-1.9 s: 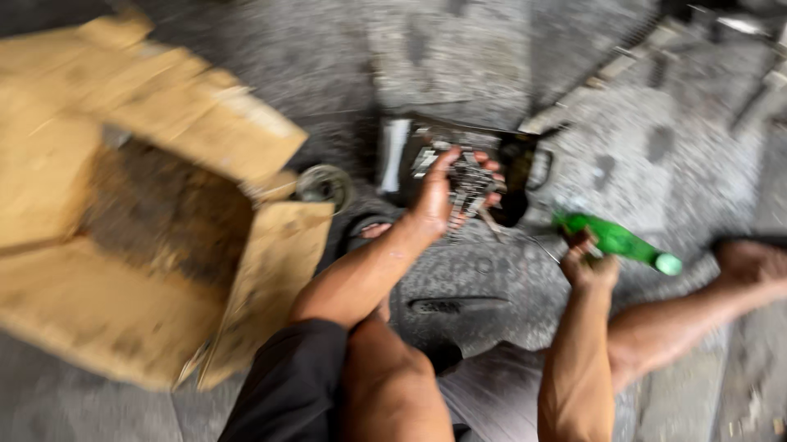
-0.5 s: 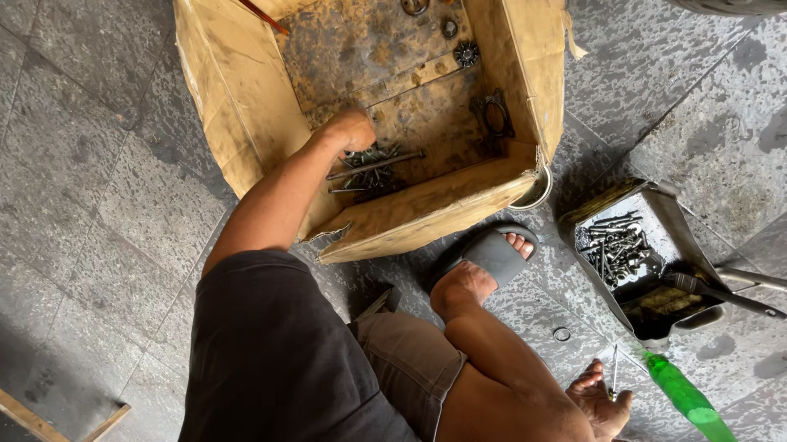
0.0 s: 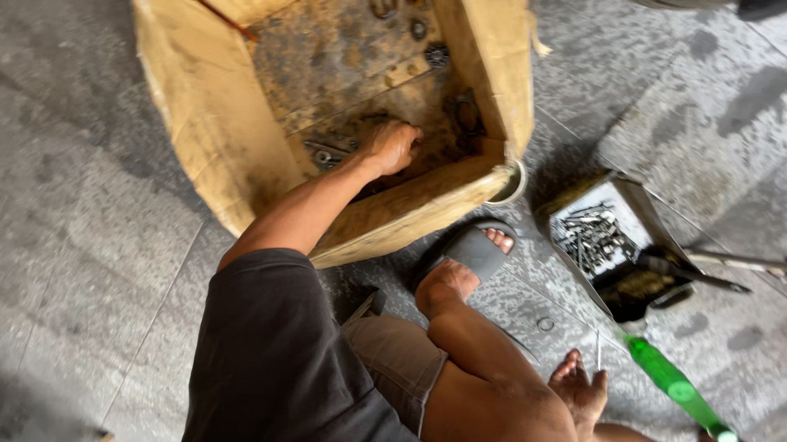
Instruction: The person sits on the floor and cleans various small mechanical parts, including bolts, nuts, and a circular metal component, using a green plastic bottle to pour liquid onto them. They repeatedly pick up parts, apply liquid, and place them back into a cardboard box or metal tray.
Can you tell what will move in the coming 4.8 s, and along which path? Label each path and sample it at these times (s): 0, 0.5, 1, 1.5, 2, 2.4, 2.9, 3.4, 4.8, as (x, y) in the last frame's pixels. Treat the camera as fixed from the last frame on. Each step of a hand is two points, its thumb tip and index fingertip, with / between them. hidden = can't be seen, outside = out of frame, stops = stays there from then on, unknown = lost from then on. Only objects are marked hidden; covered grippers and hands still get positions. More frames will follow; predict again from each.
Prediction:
bunch of short bolts and nuts: (593, 238) (593, 238) (593, 238) (577, 233) (581, 224) (583, 223) (574, 219) (569, 216) (596, 228)
left hand: (410, 146)/(413, 141) (367, 136)/(368, 122) (494, 184)/(495, 183) (533, 214)/(576, 193) (540, 220)/(557, 189) (540, 222)/(557, 181) (548, 216)/(548, 204) (549, 212)/(542, 195) (591, 203)/(606, 222)
right hand: (613, 368)/(576, 344) (595, 359)/(579, 347) (588, 265)/(614, 262) (550, 262)/(605, 243) (565, 259)/(614, 233) (563, 254)/(606, 238) (547, 228)/(571, 188) (542, 232)/(556, 208) (573, 219)/(588, 222)

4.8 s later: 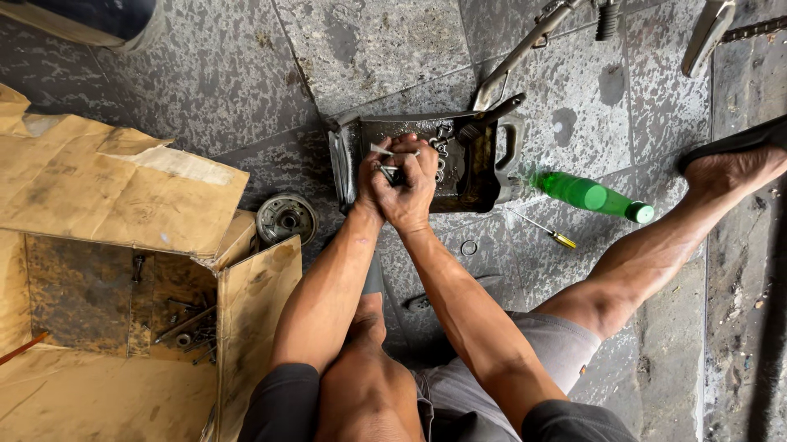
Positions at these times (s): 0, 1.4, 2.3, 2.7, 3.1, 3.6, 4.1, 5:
bunch of short bolts and nuts: (396, 163) (367, 158) (389, 157) (384, 167) (362, 159) (350, 158) (364, 158) (368, 163)
left hand: (386, 137)/(412, 137) (349, 132)/(367, 140) (383, 137)/(401, 142) (374, 143)/(388, 150) (349, 136)/(365, 143) (336, 133)/(353, 143) (350, 134)/(365, 141) (350, 138)/(368, 145)
right hand: (381, 170)/(389, 162) (424, 171)/(408, 142) (403, 182)/(406, 162) (445, 163)/(442, 139) (420, 173)/(432, 136) (404, 172)/(389, 144) (425, 159)/(423, 148) (417, 191)/(443, 140)

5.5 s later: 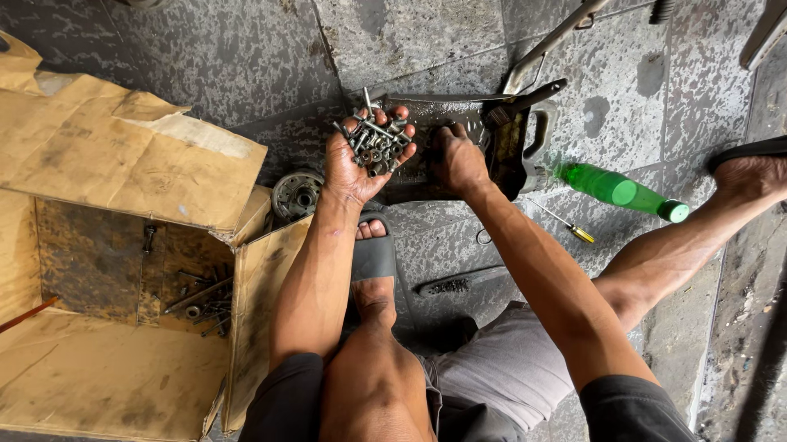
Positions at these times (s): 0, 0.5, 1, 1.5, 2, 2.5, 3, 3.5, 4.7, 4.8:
right hand: (436, 159)/(437, 134) (466, 134)/(460, 139) (454, 150)/(458, 145) (436, 154)/(450, 146) (451, 123)/(454, 133) (448, 145)/(445, 143) (439, 139)/(433, 139) (432, 155)/(433, 151) (444, 141)/(444, 129) (436, 124)/(436, 121)

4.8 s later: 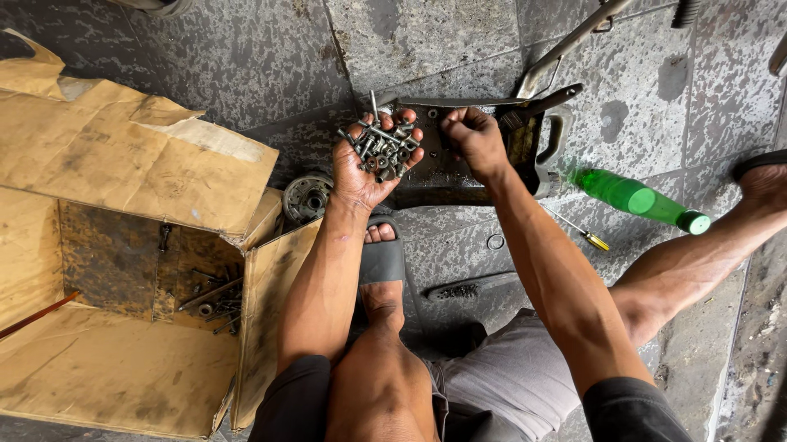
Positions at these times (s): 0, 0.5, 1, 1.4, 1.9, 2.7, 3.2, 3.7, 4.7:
green plastic bottle: (638, 200) (638, 200) (638, 200) (638, 200) (638, 200) (626, 234) (613, 237) (594, 261) (569, 255)
bunch of short bolts and nuts: (384, 147) (400, 149) (427, 160) (430, 156) (432, 161) (459, 162) (462, 159) (466, 157) (474, 159)
left hand: (365, 117)/(385, 128) (382, 121)/(401, 130) (422, 125)/(436, 133) (416, 125)/(434, 137) (421, 129)/(435, 141) (447, 130)/(463, 142) (451, 131)/(470, 140) (453, 130)/(473, 139) (464, 138)/(481, 146)
right hand: (447, 127)/(448, 124) (450, 128)/(453, 122) (430, 175)/(429, 147) (510, 194)/(503, 177) (629, 210)/(571, 192) (631, 258)/(652, 217) (582, 254)/(646, 213) (559, 275)/(599, 236) (528, 264)/(573, 218)

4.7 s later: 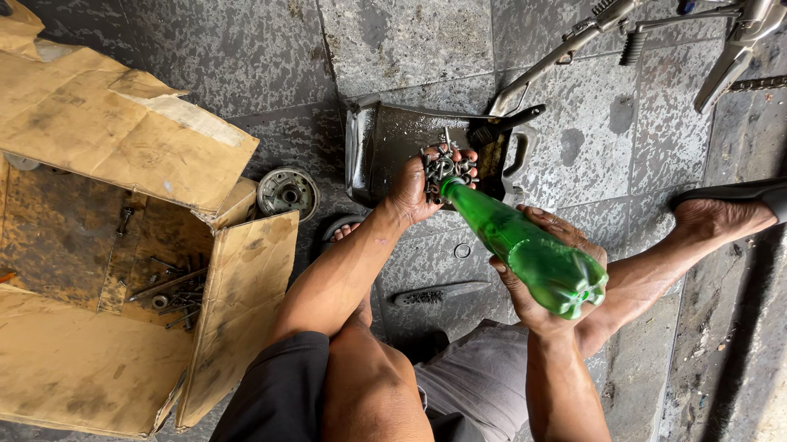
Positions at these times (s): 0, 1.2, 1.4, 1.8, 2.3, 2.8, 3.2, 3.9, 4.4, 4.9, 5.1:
green plastic bottle: (529, 249) (560, 184) (558, 219) (582, 217) (576, 206) stops
bunch of short bolts and nuts: (448, 169) (450, 182) (445, 177) (445, 176) (455, 177) (339, 232) (174, 234) (162, 237) stops
thin metal ring: (462, 250) (462, 250) (462, 250) (462, 250) (462, 250) (462, 250) (462, 250) (462, 250) (462, 250) (461, 251) (483, 248)
left hand: (440, 149)/(454, 158) (444, 154)/(459, 167) (441, 151)/(455, 161) (436, 148)/(452, 158) (442, 149)/(459, 160) (337, 176)/(357, 185) (170, 204)/(186, 197) (168, 217)/(175, 226) (253, 191)/(256, 195) (430, 149)/(428, 133) (450, 145)/(450, 127)
right hand: (492, 262)/(534, 220) (525, 204)/(576, 164) (526, 231)/(572, 188) (590, 232)/(607, 204) (579, 189)/(546, 187) (594, 212)/(556, 204) (582, 221)/(544, 216) (571, 219)/(541, 217) (485, 249)/(489, 241) (466, 247)/(471, 248) (481, 242)/(483, 242)

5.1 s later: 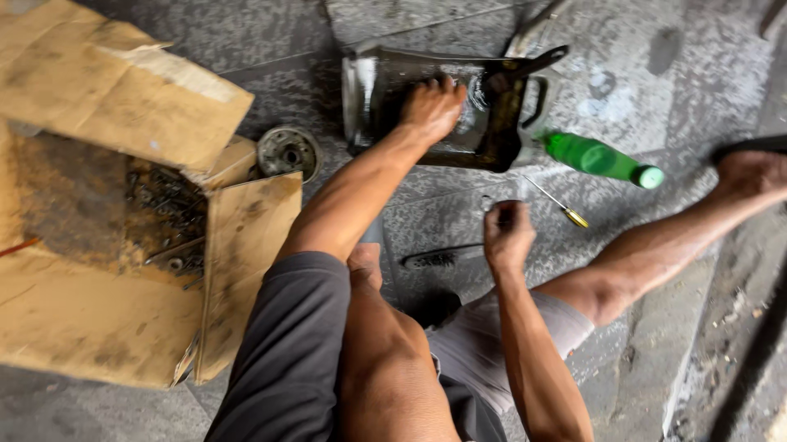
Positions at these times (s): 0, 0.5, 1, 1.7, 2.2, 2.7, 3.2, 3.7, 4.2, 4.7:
green plastic bottle: (599, 160) (599, 160) (599, 160) (599, 160) (575, 160) (593, 152) (611, 160) stops
thin metal ring: (496, 209) (485, 165) (471, 110) (458, 110) (456, 111) (469, 116) (453, 106) (510, 144) (528, 146) (535, 163)
small dark gear: (138, 116) (138, 116) (138, 116) (138, 116) (138, 116) (138, 116) (138, 116) (138, 116) (138, 116) (157, 127)
left hand: (463, 97)/(464, 76) (446, 105)/(440, 101) (496, 81)/(489, 89) (448, 102)/(450, 99) (450, 100)/(462, 101) (470, 110)/(474, 111) (459, 103)/(460, 118) (502, 145)/(480, 122) (188, 138)/(154, 115) (170, 120)/(175, 111)
right hand: (496, 203)/(497, 203) (467, 96)/(472, 88) (486, 103)/(488, 111) (597, 169)/(542, 153) (599, 164)/(611, 151) (627, 139)/(591, 133) (599, 158)/(565, 153) (544, 122)/(537, 130) (551, 135)/(555, 138) (563, 154)/(564, 158)

